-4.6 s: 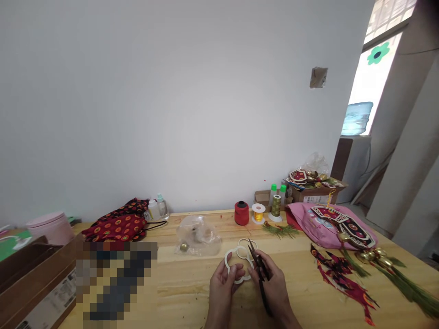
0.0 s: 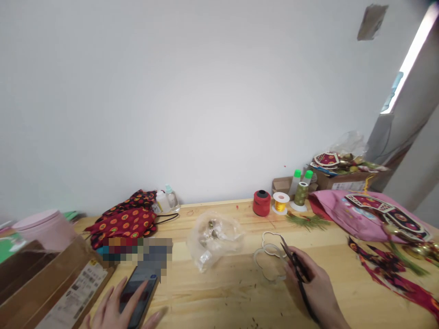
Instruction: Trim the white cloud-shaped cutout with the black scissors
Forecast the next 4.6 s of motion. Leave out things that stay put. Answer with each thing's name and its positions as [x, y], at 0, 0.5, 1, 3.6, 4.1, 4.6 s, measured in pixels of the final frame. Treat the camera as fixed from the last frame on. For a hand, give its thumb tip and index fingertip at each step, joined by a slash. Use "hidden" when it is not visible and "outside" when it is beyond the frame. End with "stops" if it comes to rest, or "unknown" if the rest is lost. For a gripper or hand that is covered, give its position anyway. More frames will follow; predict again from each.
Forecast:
black scissors: [297, 266] [295, 265] [298, 264] [316, 280] stops
white cloud-shaped cutout: [270, 265] [269, 262] [272, 262] [286, 264] stops
right hand: [285, 264]/[283, 250] [284, 267]/[284, 249] [286, 266]/[287, 247] [299, 273]/[300, 257] [300, 273]/[300, 257] [297, 277]/[301, 259]

